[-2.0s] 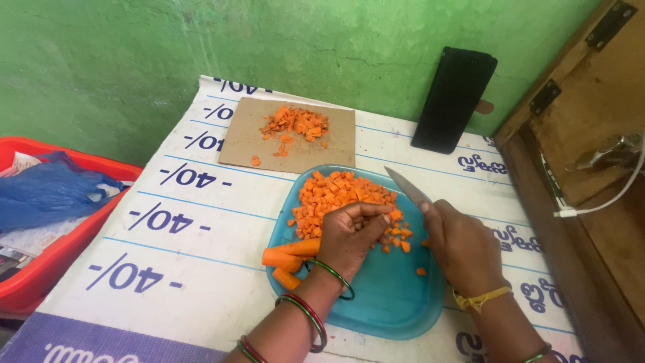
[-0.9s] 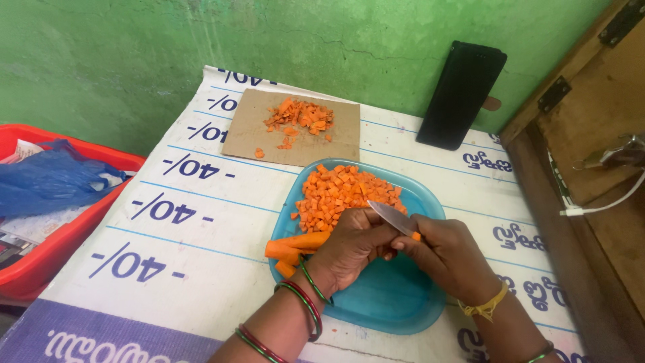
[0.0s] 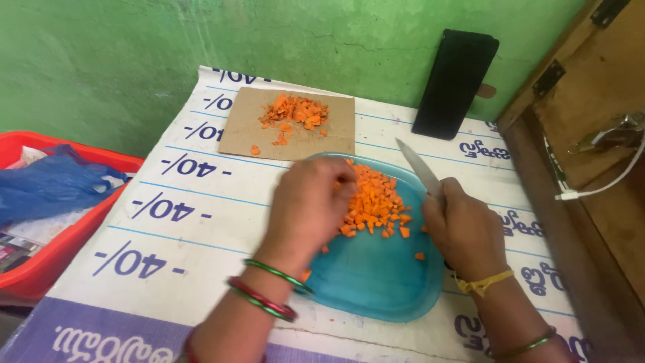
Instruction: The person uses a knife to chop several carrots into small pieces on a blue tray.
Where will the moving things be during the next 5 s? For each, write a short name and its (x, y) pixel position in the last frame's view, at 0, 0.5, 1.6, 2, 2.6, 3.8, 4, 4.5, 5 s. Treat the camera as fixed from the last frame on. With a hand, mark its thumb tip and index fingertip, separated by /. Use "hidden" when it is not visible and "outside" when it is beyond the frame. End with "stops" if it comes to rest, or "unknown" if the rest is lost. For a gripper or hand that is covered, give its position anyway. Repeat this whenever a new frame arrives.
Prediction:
knife with red and black handle: (427, 178) (444, 227) (468, 279) (448, 306) (419, 300) (427, 302) (416, 296) (413, 294) (431, 310)
short peeled carrot piece: (303, 275) (290, 274) (388, 267) (379, 270) (380, 261) (384, 262) (381, 263) (383, 261) (380, 269)
left hand: (351, 184)/(352, 180) (280, 275)/(276, 239) (382, 259)/(378, 252) (389, 298)/(381, 247) (388, 285)/(374, 249) (388, 282)/(375, 253) (388, 284)/(373, 252) (388, 284)/(375, 256) (386, 289)/(372, 265)
right hand: (426, 196)/(437, 205) (451, 252)/(451, 264) (471, 324)/(468, 309) (470, 362)/(469, 319) (446, 347)/(440, 308) (456, 349)/(445, 306) outside/(439, 305) outside/(433, 297) (455, 346)/(435, 296)

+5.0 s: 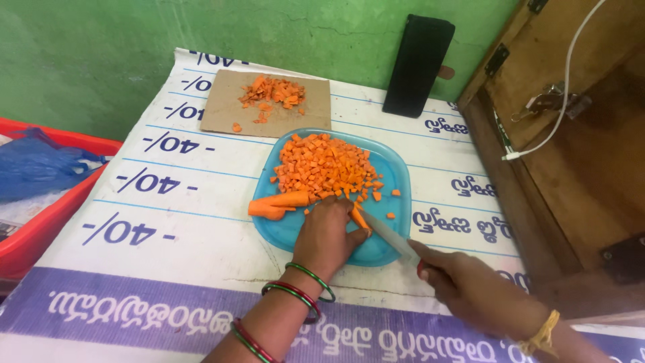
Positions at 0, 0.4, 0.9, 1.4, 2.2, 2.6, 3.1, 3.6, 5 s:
knife with red and black handle: (403, 248) (399, 248) (430, 267) (397, 234) (390, 236) (383, 233) (423, 240) (382, 153) (458, 258)
short peeled carrot piece: (359, 219) (360, 215) (361, 214) (358, 199) (355, 208) (358, 212) (342, 192) (357, 185) (382, 218)
left hand: (366, 236)/(352, 217) (367, 233)/(353, 213) (367, 235)/(352, 197) (357, 211)/(354, 196) (358, 217)/(351, 208) (364, 222)/(355, 214) (346, 198)/(343, 192) (362, 188)/(365, 190) (377, 223)/(372, 222)
right hand: (423, 272)/(406, 237) (452, 306)/(419, 249) (472, 303)/(455, 282) (417, 280)/(416, 242) (413, 280)/(410, 244) (395, 272)/(394, 233) (448, 277)/(443, 257) (407, 167)/(398, 191) (464, 283)/(466, 266)

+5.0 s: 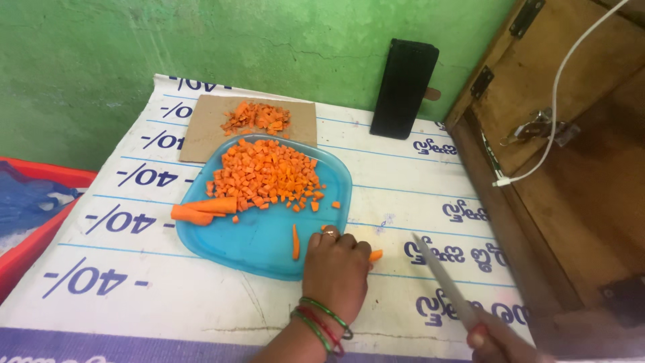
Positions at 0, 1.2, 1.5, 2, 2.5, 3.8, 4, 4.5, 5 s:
knife with red and black handle: (453, 294) (400, 282) (398, 282) (402, 286) (389, 276) (386, 274) (384, 279) (400, 293) (391, 288)
short peeled carrot piece: (372, 256) (369, 241) (369, 241) (369, 244) (367, 244) (365, 243) (366, 240) (359, 237) (364, 248)
left hand: (366, 262)/(361, 260) (360, 246)/(362, 247) (360, 248)/(359, 246) (359, 250)/(359, 248) (355, 251)/(362, 247) (354, 249)/(359, 245) (352, 249)/(355, 246) (352, 244)/(347, 242) (354, 254)/(352, 251)
right hand: (461, 323)/(462, 302) (437, 345)/(418, 289) (424, 336)/(413, 284) (421, 335)/(414, 289) (409, 321)/(402, 280) (415, 335)/(401, 278) (410, 338)/(394, 276) (420, 353)/(420, 299) (411, 353)/(404, 291)

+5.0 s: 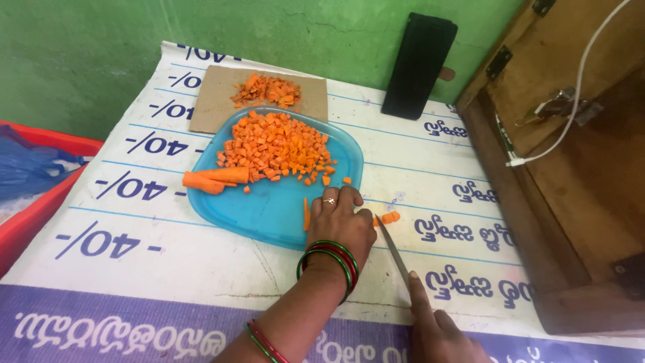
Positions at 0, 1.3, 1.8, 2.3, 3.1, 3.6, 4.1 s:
knife with red and black handle: (399, 262) (388, 251) (389, 257) (384, 256) (417, 253) (430, 248) (421, 255)
thin carrot strip: (305, 214) (305, 214) (305, 214) (305, 214) (305, 214) (338, 201) (363, 216)
small bunch of diced carrot: (390, 217) (390, 217) (390, 217) (390, 217) (403, 217) (394, 217) (394, 217)
left hand: (365, 227)/(363, 224) (365, 229)/(363, 224) (364, 229)/(362, 227) (361, 225)/(361, 225) (294, 192)/(290, 201) (335, 215)/(321, 216) (360, 226)/(346, 221)
right hand: (416, 324)/(412, 265) (412, 317)/(403, 260) (410, 317)/(402, 264) (413, 325)/(400, 258) (430, 294)/(429, 256) (443, 296)/(448, 256) (435, 304)/(436, 262)

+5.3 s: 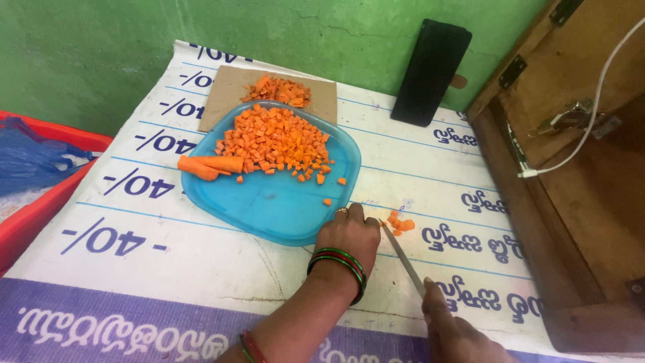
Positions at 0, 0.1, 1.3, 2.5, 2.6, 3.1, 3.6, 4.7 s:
knife with red and black handle: (409, 268) (409, 266) (405, 269) (401, 271) (399, 272) (398, 271) (402, 271) (425, 290)
left hand: (362, 237)/(364, 232) (361, 239)/(364, 231) (364, 234)/(366, 230) (360, 225)/(363, 212) (360, 224)/(363, 212) (360, 223)/(362, 210) (358, 219)/(360, 208) (376, 232)/(372, 219)
right hand: (434, 317)/(432, 283) (430, 317)/(429, 280) (426, 323)/(424, 283) (415, 317)/(417, 276) (417, 321)/(416, 282) (414, 320)/(413, 277) (422, 318)/(423, 279) (451, 317)/(441, 302)

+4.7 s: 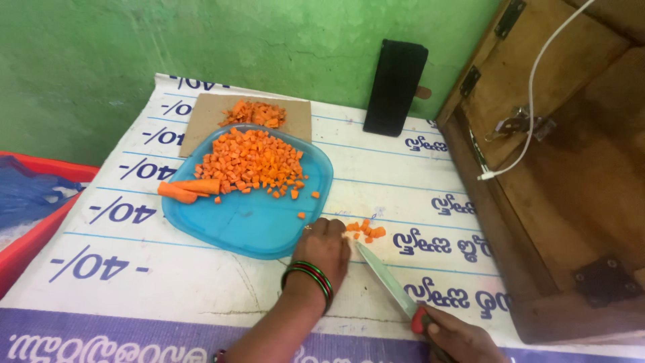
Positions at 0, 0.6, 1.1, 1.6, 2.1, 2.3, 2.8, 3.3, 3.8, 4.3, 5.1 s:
knife with red and black handle: (400, 295) (432, 264) (418, 205) (411, 208) (408, 209) (407, 209) (405, 208) (398, 212) (398, 209) (398, 213) (400, 213)
small bunch of diced carrot: (366, 231) (379, 237) (372, 234) (368, 233) hidden hidden hidden (282, 164) hidden hidden hidden
left hand: (343, 243)/(338, 232) (383, 246)/(381, 233) (288, 167)/(286, 151) (368, 267)/(374, 223) (378, 236)/(381, 230) (364, 247)/(370, 233) (355, 244)/(370, 238) (288, 166)/(289, 154) (356, 262)/(353, 240) (327, 209)/(331, 199) (129, 193)/(128, 187)
right hand: (426, 320)/(416, 306) (456, 297)/(446, 288) (429, 226)/(418, 221) (423, 232)/(413, 225) (422, 232)/(413, 225) (421, 233)/(412, 226) (419, 233)/(412, 226) (413, 235)/(406, 230) (412, 232)/(407, 227) (412, 235)/(406, 231) (415, 235)/(407, 234)

